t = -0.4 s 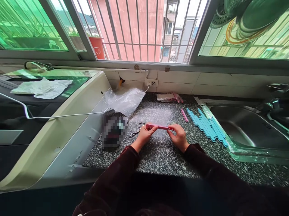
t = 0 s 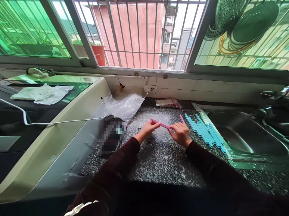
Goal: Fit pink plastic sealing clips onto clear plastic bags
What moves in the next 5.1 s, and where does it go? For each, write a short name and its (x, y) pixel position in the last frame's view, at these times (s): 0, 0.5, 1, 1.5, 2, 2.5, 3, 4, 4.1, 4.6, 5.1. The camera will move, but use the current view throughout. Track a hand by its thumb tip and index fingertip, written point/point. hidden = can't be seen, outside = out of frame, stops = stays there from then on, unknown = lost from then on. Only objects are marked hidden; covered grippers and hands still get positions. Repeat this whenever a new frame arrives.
pink sealing clip: (161, 124) (168, 103) (171, 101) (169, 101) hidden hidden hidden hidden hidden hidden hidden
folded clear plastic bag: (159, 131) (164, 106) (166, 103) (162, 103) hidden hidden hidden hidden hidden hidden hidden
clear plastic bag: (126, 106) (126, 106) (126, 106) (126, 106) (129, 105) (129, 105) (140, 106) (156, 151) (156, 152) (157, 154) (162, 156)
left hand: (162, 123)/(159, 126) (161, 106)/(162, 106) (166, 105)/(166, 102) (157, 105)/(158, 104) (125, 103)/(124, 103) (126, 103)/(126, 103) (140, 116)/(140, 117) (157, 175)/(157, 174) (158, 178)/(158, 178) (160, 181)/(159, 185) (161, 182)/(163, 175)
right hand: (169, 129)/(169, 129) (171, 108)/(173, 109) (171, 104)/(174, 104) (169, 102)/(172, 103) (136, 102)/(137, 102) (136, 99)/(136, 101) (157, 111)/(158, 113) (179, 146)/(178, 146) (179, 145)/(178, 144) (181, 151)/(180, 148) (176, 180)/(174, 182)

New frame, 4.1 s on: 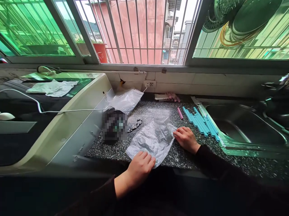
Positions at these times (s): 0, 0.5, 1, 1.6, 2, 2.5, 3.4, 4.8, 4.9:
clear plastic bag: (152, 140) (153, 141) (157, 142) (163, 144) (166, 141) (170, 134) (166, 135) (162, 139) (161, 139)
left hand: (153, 160)/(153, 161) (154, 163)/(153, 166) (155, 163)/(157, 157) (149, 162)/(151, 152) (154, 156)/(155, 146) (154, 142)/(152, 146) (151, 141)/(150, 145) (153, 149)/(153, 151) (153, 149)/(152, 151)
right hand: (175, 134)/(173, 134) (176, 138)/(174, 137) (168, 162)/(167, 163) (176, 162)/(174, 164) (183, 147)/(182, 148) (180, 126)/(181, 129) (183, 146)/(185, 149) (182, 153)/(180, 149) (181, 152)/(179, 151)

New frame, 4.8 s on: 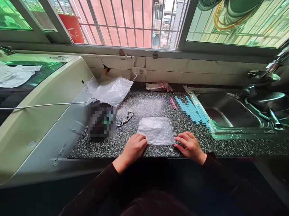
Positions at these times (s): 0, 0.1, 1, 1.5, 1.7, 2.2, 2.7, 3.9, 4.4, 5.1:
clear plastic bag: (156, 131) (155, 131) (154, 136) (154, 135) (153, 131) (151, 130) (150, 130) (154, 150) (156, 130) (151, 126)
left hand: (147, 142)/(147, 144) (146, 142)/(146, 144) (144, 150)/(147, 143) (139, 143)/(143, 143) (139, 136)/(140, 138) (137, 131)/(137, 127) (136, 131)/(134, 123) (152, 143)/(151, 145) (154, 114)/(152, 117) (151, 120)/(150, 121)
right hand: (176, 143)/(174, 139) (175, 142)/(173, 142) (175, 143)/(173, 144) (172, 135)/(169, 137) (171, 133)/(170, 136) (170, 129)/(172, 130) (167, 130)/(168, 132) (162, 128)/(164, 131) (158, 113)/(158, 114) (158, 114)/(159, 115)

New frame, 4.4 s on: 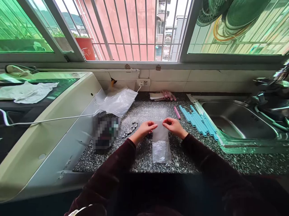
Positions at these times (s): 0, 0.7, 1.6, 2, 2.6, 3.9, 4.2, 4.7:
clear plastic bag: (161, 141) (156, 137) (153, 137) (153, 137) (152, 136) (151, 141) (152, 141) (154, 140)
pink sealing clip: (177, 112) (177, 112) (177, 113) (177, 112) (170, 113) (154, 123) stops
left hand: (159, 125)/(156, 127) (156, 131)/(155, 132) (155, 126)/(155, 126) (155, 125)/(154, 126) (154, 123)/(153, 125) (152, 120)/(150, 125) (152, 121)/(151, 125) (154, 127)/(155, 124)
right hand: (162, 124)/(163, 125) (162, 124)/(163, 125) (178, 117)/(181, 116) (178, 117)/(181, 118) (174, 117)/(176, 120) (162, 127)/(164, 127) (160, 129)/(162, 127) (162, 127)/(164, 128)

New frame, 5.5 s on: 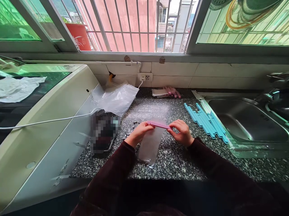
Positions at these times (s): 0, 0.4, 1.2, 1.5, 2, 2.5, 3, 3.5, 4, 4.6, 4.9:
clear plastic bag: (150, 145) (151, 143) (152, 147) (153, 149) stops
left hand: (156, 127)/(158, 126) (152, 118)/(154, 127) (156, 120)/(155, 128) (158, 123)/(158, 129) (160, 131)/(161, 130) (156, 122)/(158, 129) stops
right hand: (168, 129)/(169, 129) (168, 128)/(169, 129) (163, 131)/(165, 126) (164, 130)/(163, 130) (165, 130)/(165, 129) (165, 130)/(164, 129) (166, 130)/(164, 127) (167, 130)/(164, 127) (167, 130)/(164, 127) (167, 128)/(165, 125) (168, 128)/(166, 126)

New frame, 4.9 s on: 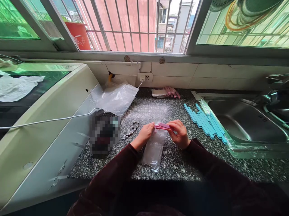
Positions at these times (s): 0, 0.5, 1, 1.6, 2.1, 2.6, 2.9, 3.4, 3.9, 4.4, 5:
clear plastic bag: (154, 148) (153, 147) (152, 146) (152, 144) (151, 144) (150, 143) (149, 142) (147, 141) (146, 140) (147, 141) (148, 143)
pink sealing clip: (163, 127) (164, 126) (165, 126) (167, 125) (170, 124) (171, 124) (171, 123) (170, 124) (170, 122) (170, 123) (171, 125)
left hand: (157, 122)/(154, 131) (155, 121)/(152, 130) (154, 120)/(152, 128) (152, 119)/(152, 127) (151, 118)/(151, 126) (150, 117)/(150, 124) (149, 116)/(149, 124) (147, 115)/(147, 123) (146, 114)/(146, 123) (146, 115)/(145, 124) (149, 115)/(149, 126)
right hand: (168, 128)/(166, 126) (170, 128)/(168, 125) (174, 126)/(172, 123) (177, 125)/(175, 123) (179, 124)/(177, 122) (180, 124)/(178, 122) (181, 124)/(179, 121) (180, 125)/(179, 123) (180, 124)/(179, 122) (179, 124)/(178, 123) (169, 128)/(171, 122)

